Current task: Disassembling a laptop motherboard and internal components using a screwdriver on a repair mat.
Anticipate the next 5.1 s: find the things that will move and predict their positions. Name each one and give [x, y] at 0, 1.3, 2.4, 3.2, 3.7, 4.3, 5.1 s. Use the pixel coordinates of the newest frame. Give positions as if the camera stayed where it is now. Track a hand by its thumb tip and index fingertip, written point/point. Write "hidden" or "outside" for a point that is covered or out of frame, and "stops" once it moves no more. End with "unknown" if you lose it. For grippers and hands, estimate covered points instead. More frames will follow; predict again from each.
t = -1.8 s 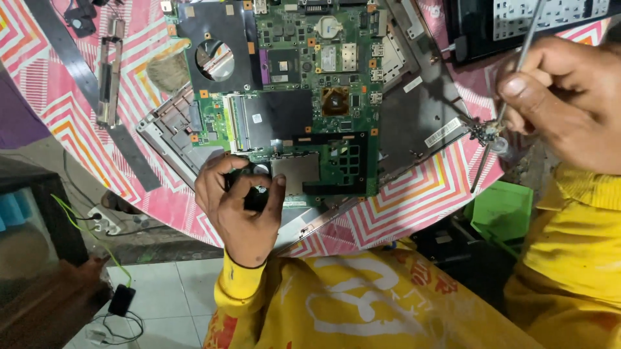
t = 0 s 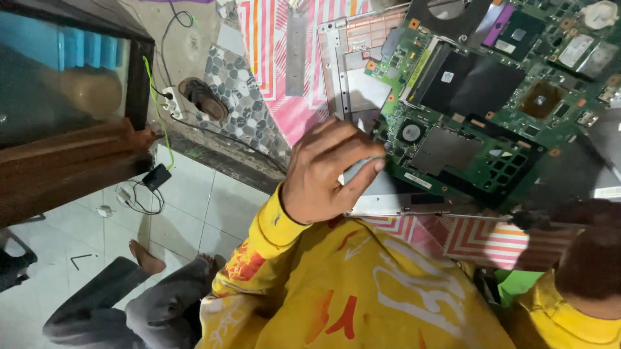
left hand: [379, 157]/[382, 151] [403, 200]/[420, 184] [453, 218]/[461, 213] [469, 192]/[474, 189] [467, 194]/[474, 190] [471, 197]/[481, 189] [483, 208]/[488, 204]

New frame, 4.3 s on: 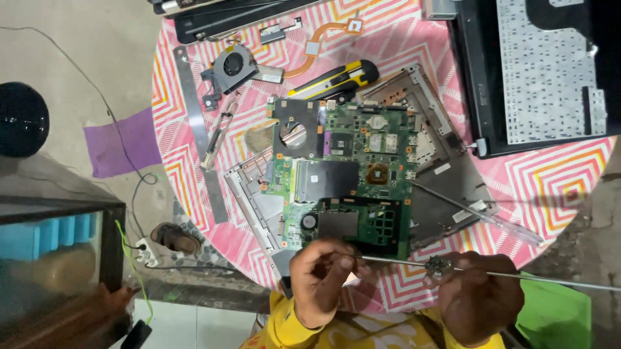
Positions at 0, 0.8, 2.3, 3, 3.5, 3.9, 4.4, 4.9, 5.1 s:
long screwdriver with blue handle: [505, 275] [506, 276] [489, 259] [481, 258] [446, 245] [436, 241] [428, 238] stops
left hand: [346, 260]/[348, 253] [360, 265]/[360, 261] [325, 230]/[309, 214] [314, 220]/[307, 213] [314, 224]/[307, 214] stops
right hand: [472, 268]/[468, 264] [501, 274]/[486, 279] [479, 250]/[476, 243] [461, 246]/[457, 244] [421, 241]/[421, 245] [413, 233]/[412, 232] [405, 230]/[411, 234] [407, 232]/[411, 235] [405, 229]/[406, 230]

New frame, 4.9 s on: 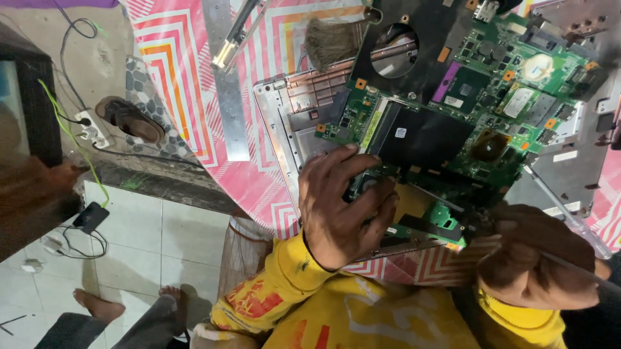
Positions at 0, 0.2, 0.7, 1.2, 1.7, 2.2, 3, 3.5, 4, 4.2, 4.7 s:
long screwdriver with blue handle: [555, 259] [551, 256] [578, 265] outside outside [583, 287] [618, 345] outside outside outside [601, 273]
green laptop motherboard: [452, 128] [451, 129] [451, 129] [482, 138] stops
left hand: [392, 198]/[389, 186] [392, 198]/[389, 185] [392, 205]/[386, 184] [455, 259]/[455, 242] [452, 262]/[463, 256] [412, 237]/[425, 231] [410, 242]/[422, 233] [411, 243]/[422, 232] [409, 238]/[426, 228] [413, 244]/[427, 233] [400, 218]/[399, 199]
right hand: [522, 238]/[515, 235] [519, 232]/[512, 228] [553, 244]/[532, 237] outside/[607, 268] outside/[612, 286] [541, 258]/[489, 250] outside/[578, 300] outside/[573, 290] [619, 335]/[572, 275] [615, 329]/[570, 271] [574, 256]/[575, 245]

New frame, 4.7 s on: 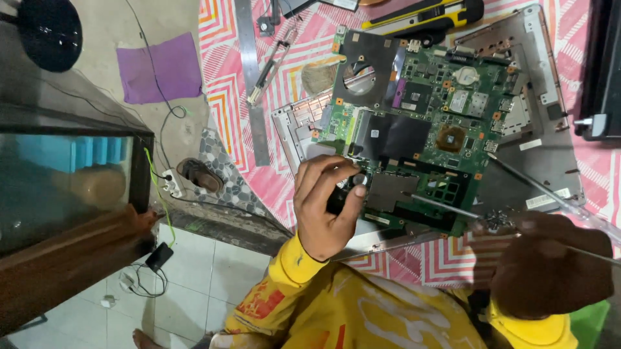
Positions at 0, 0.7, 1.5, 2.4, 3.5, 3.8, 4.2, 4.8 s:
long screwdriver with blue handle: [572, 248] [529, 233] [532, 241] [572, 242] [593, 229] [593, 224] [595, 219] [588, 218]
left hand: [364, 188]/[359, 173] [373, 189]/[369, 175] [371, 186]/[366, 173] [374, 200]/[371, 186] [403, 213]/[403, 205] [406, 216]/[404, 200] [407, 220]/[407, 205] [407, 222]/[406, 208]
right hand: [544, 235]/[544, 226] [497, 221]/[493, 223] [502, 235]/[497, 223] [546, 237]/[536, 231] [558, 231]/[529, 217] [561, 225]/[533, 214] [565, 222]/[533, 212] [561, 213]/[539, 215]

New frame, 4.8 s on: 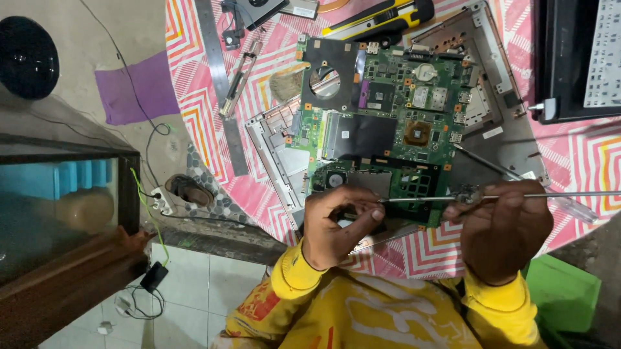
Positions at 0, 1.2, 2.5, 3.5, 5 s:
long screwdriver with blue handle: [539, 195] [477, 211] [446, 188] [428, 174] [446, 177]
green laptop motherboard: [380, 129] [370, 135] [365, 134] [358, 132] [299, 157]
left hand: [379, 213]/[376, 201] [341, 191]/[332, 176] [339, 189]/[331, 172] [338, 194]/[329, 175] [349, 229]/[341, 196]
right hand: [516, 193]/[497, 196] [450, 197]/[442, 196] [415, 177]/[406, 174] [365, 177]/[375, 194] [359, 191]/[373, 179]

